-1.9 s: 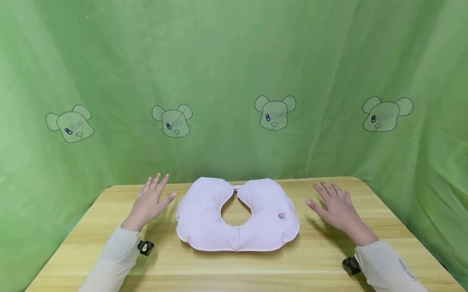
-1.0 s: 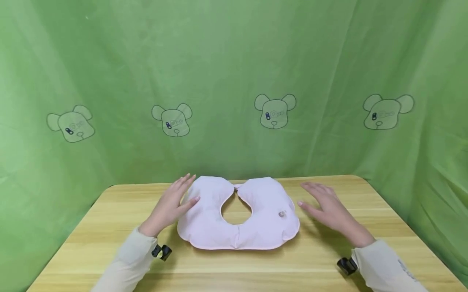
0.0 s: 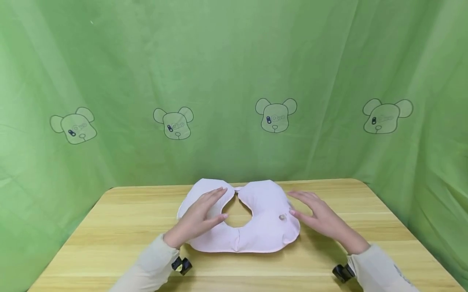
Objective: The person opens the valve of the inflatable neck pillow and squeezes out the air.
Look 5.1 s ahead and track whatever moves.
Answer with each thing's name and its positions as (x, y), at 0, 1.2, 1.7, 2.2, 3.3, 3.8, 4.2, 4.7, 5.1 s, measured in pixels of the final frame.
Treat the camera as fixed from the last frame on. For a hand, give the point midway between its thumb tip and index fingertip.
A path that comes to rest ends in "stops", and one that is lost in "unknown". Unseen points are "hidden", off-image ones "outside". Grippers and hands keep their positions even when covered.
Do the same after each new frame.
left hand: (239, 201) (271, 209) (285, 209) (291, 210) (296, 216) (293, 217) (292, 217) stops
right hand: (300, 201) (294, 213) (294, 215) (293, 216) (294, 216) (292, 215) stops

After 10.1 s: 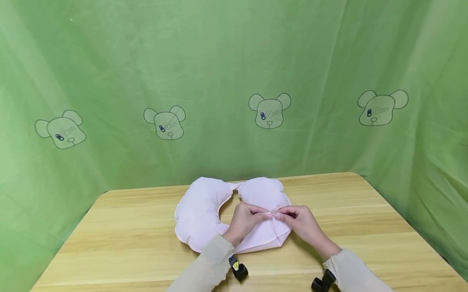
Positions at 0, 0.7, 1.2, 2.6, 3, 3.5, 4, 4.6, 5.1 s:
left hand: (281, 213) (280, 217) (280, 219) (279, 216) (280, 214) (275, 213) (248, 202) (216, 195) (213, 188)

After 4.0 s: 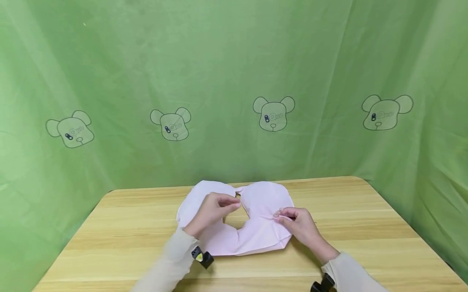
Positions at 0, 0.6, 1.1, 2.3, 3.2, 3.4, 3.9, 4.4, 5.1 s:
left hand: (251, 203) (219, 196) (216, 189) (224, 203) (227, 212) stops

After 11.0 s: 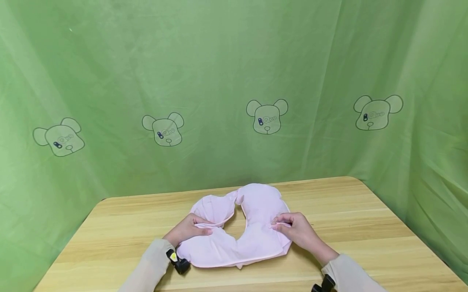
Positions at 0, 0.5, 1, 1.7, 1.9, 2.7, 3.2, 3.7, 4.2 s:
left hand: (225, 228) (225, 228) (224, 227) (219, 219) (218, 217) (227, 222) (235, 228) (244, 233) (247, 236)

